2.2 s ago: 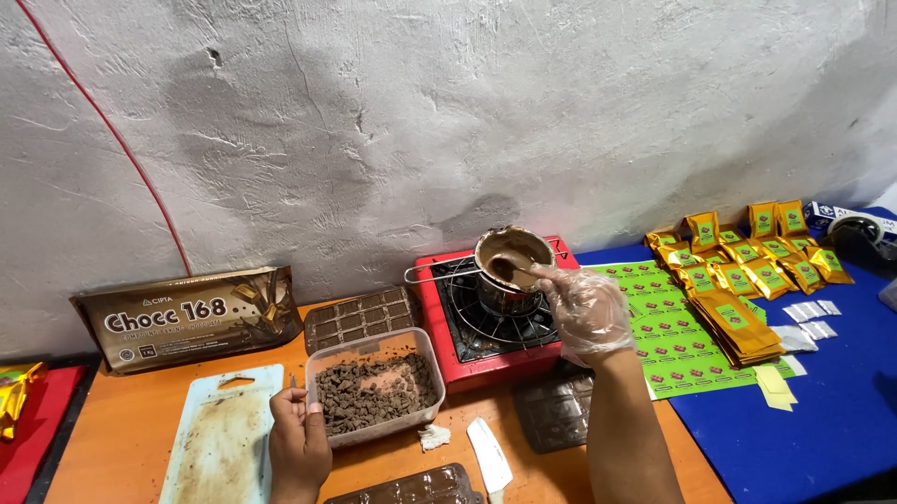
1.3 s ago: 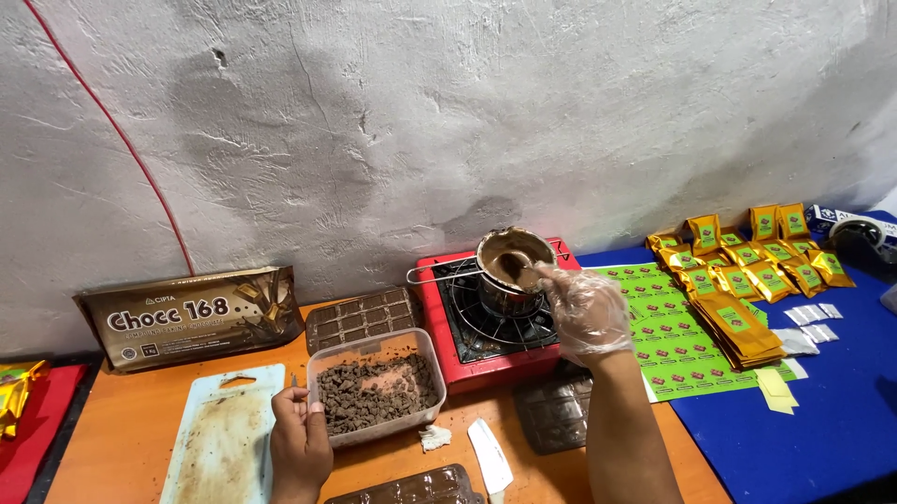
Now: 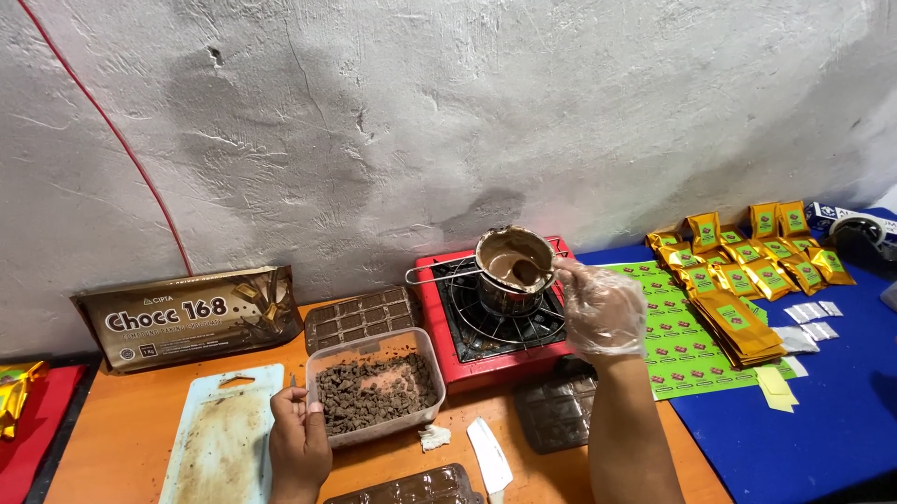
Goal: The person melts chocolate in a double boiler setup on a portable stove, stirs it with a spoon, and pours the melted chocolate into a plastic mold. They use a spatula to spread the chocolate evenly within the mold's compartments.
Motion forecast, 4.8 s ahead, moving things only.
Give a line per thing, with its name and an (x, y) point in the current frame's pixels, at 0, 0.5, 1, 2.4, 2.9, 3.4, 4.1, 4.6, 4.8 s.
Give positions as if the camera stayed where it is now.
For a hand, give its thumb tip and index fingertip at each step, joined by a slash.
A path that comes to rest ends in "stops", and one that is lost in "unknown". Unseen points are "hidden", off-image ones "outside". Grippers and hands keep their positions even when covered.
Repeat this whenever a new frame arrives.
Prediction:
chocolate-coated metal spoon: (542, 273) (541, 272) (539, 275) (529, 267) (527, 272) (542, 270) (519, 269) (534, 277) (550, 279)
right hand: (564, 268)/(554, 266) (563, 271)/(552, 262) (551, 276)/(547, 266) (551, 282)/(532, 268) (542, 282)/(531, 266) (567, 265)/(556, 257) (541, 268)/(539, 257) (559, 267)/(554, 266) (576, 272)/(574, 274)

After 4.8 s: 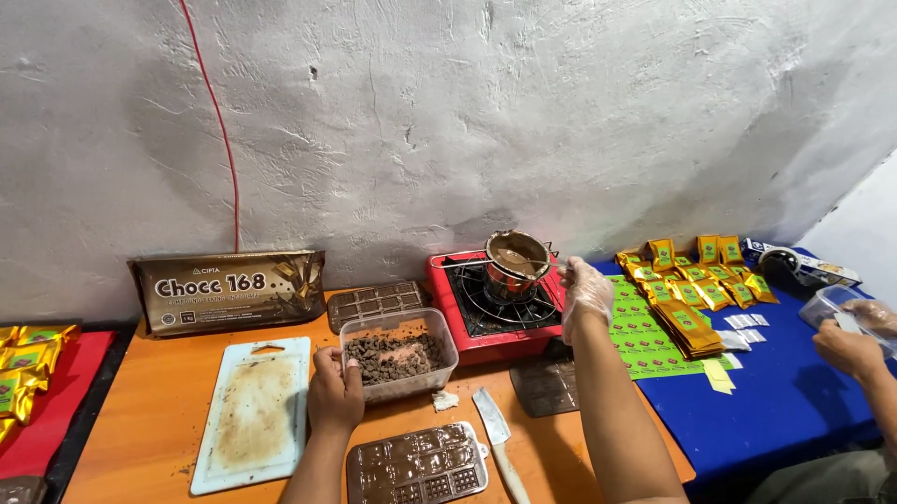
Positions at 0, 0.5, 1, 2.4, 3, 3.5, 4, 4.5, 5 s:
chocolate-coated metal spoon: (548, 265) (543, 266) (535, 320) (432, 475) (429, 477) (432, 480) (437, 478) (439, 482) (439, 486)
right hand: (568, 260)/(567, 261) (572, 273)/(571, 274) (577, 325)/(571, 325) (471, 473)/(468, 475) (471, 473)/(468, 478) (470, 477)/(467, 481) (476, 472)/(476, 479) stops

